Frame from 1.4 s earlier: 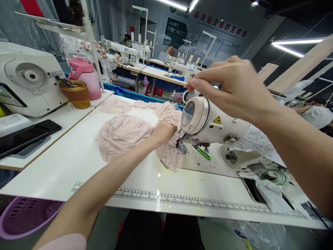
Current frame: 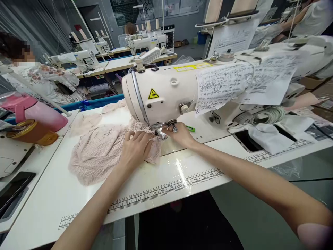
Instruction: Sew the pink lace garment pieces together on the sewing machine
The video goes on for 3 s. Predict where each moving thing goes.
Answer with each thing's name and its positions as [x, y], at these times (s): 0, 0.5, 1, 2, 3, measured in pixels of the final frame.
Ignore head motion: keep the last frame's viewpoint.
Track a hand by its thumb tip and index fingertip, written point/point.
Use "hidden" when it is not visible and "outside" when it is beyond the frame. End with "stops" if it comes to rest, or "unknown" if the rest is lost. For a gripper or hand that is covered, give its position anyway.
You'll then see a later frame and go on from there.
pink lace garment piece: [150, 142] [154, 142] [147, 136] [147, 136] [156, 146]
green thread snips: [190, 129] [190, 129] [190, 129] [187, 136] hidden
left hand: [150, 140]/[153, 138] [154, 144]/[162, 139] [173, 146]/[174, 149] [165, 142]/[167, 143] [155, 136]/[156, 137]
right hand: [161, 130]/[169, 135] [163, 143]/[163, 148] [183, 142]/[182, 145] [188, 136]/[183, 132] [178, 133]/[174, 132]

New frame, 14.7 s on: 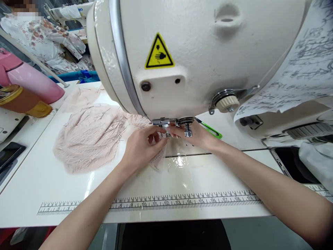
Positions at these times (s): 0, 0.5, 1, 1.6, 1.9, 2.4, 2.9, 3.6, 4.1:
left hand: [166, 138]/[165, 135] [158, 132]/[159, 133] [156, 133]/[155, 130] [155, 134]/[156, 130] [155, 132]/[155, 129] [153, 130]/[151, 128] [153, 134]/[153, 132] [153, 129]/[155, 127] [155, 128]/[157, 128]
right hand: [168, 129]/[176, 134] [164, 130]/[167, 132] [163, 125]/[169, 131] [163, 127]/[169, 131] [164, 127]/[168, 132] [167, 125]/[168, 128] [165, 126]/[166, 127] [164, 127]/[167, 130] [164, 126]/[166, 126]

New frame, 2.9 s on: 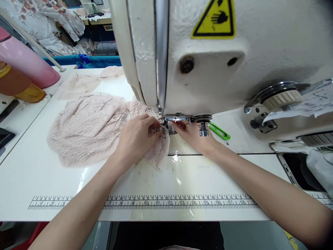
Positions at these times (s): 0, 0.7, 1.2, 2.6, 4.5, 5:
left hand: [158, 130]/[158, 127] [159, 124]/[160, 122] [162, 123]/[162, 124] [162, 123]/[162, 125] [165, 144]/[167, 131] [165, 150]/[169, 135]

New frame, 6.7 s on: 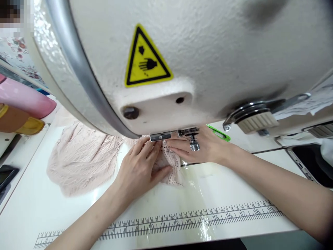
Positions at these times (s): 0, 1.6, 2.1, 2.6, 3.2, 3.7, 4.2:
pink lace garment piece: [168, 160] [175, 170] [171, 166] stops
left hand: [169, 166]/[162, 141] [172, 174]/[171, 156] [164, 159]/[168, 144] [167, 162]/[159, 140] stops

